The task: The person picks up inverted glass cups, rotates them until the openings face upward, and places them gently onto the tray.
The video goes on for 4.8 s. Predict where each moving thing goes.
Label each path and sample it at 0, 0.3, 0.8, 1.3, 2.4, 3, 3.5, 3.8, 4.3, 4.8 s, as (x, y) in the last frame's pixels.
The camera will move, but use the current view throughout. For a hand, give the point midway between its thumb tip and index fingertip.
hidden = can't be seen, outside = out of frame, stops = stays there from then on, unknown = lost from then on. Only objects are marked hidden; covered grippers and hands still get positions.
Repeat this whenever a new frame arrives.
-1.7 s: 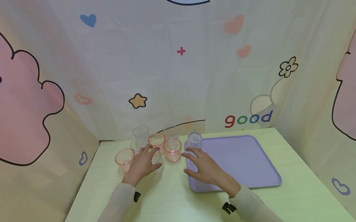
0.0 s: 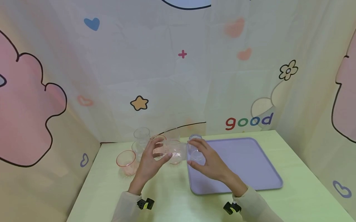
clear glass cup: (173, 150) (178, 151) (183, 151) (188, 151) (193, 151) (200, 155) (204, 162) (205, 166) (205, 170) (203, 172)
left hand: (171, 144) (172, 144) (177, 144) (181, 144) (182, 144) (178, 147) (175, 151) (175, 154) (176, 159) (181, 167)
right hand: (189, 149) (190, 148) (192, 146) (193, 145) (198, 146) (202, 151) (203, 160) (203, 164) (203, 167) (201, 167)

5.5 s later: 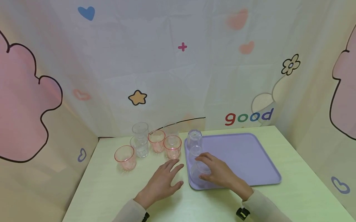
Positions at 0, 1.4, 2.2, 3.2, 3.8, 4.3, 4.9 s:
left hand: (185, 169) (181, 168) (154, 152) (139, 148) (138, 150) (138, 150) (135, 147)
right hand: (198, 164) (199, 160) (199, 160) (186, 159) (185, 160) (184, 160) (182, 157)

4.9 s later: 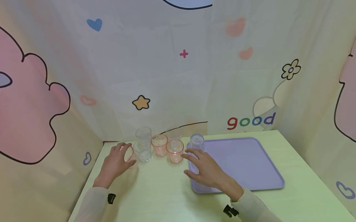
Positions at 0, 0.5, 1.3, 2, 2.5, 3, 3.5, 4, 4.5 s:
pink translucent cup: (127, 157) (133, 151) (152, 145) (173, 143) (180, 143) (184, 144) (186, 144) (189, 142) (200, 138)
left hand: (138, 150) (143, 146) (158, 141) (172, 138) (175, 137) (179, 138) (181, 137) (182, 138) (178, 140)
right hand: (185, 160) (184, 155) (187, 148) (189, 140) (190, 139) (191, 139) (193, 140) (197, 138) (205, 134)

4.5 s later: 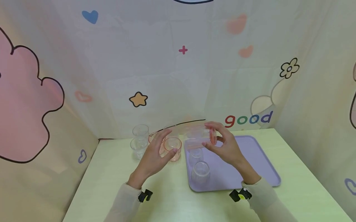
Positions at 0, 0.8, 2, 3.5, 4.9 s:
pink translucent cup: (200, 137) (210, 134) (214, 137) (210, 142) (211, 142)
left hand: (177, 138) (175, 147) (182, 156) (182, 159) (178, 153)
right hand: (204, 132) (211, 130) (212, 131) (205, 135) (204, 132)

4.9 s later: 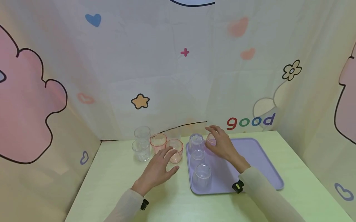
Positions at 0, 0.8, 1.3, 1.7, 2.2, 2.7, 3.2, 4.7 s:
left hand: (180, 155) (180, 145) (183, 143) (184, 144) (184, 145) (184, 146) (183, 146) (179, 140)
right hand: (206, 134) (203, 142) (203, 145) (203, 147) (203, 147) (202, 148) (199, 147) (196, 145)

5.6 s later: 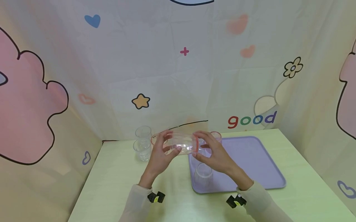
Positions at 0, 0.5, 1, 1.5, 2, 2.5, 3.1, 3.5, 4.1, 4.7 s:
pink translucent cup: (183, 143) (188, 144) (190, 145) (191, 145) (192, 145) (195, 147) (198, 146) (204, 146) (212, 146) (221, 148)
left hand: (179, 138) (182, 138) (183, 138) (184, 138) (185, 138) (187, 140) (188, 141) (186, 142) (182, 143) (180, 146)
right hand: (194, 142) (194, 142) (194, 142) (196, 141) (198, 141) (201, 143) (204, 143) (209, 142) (218, 142) (223, 144)

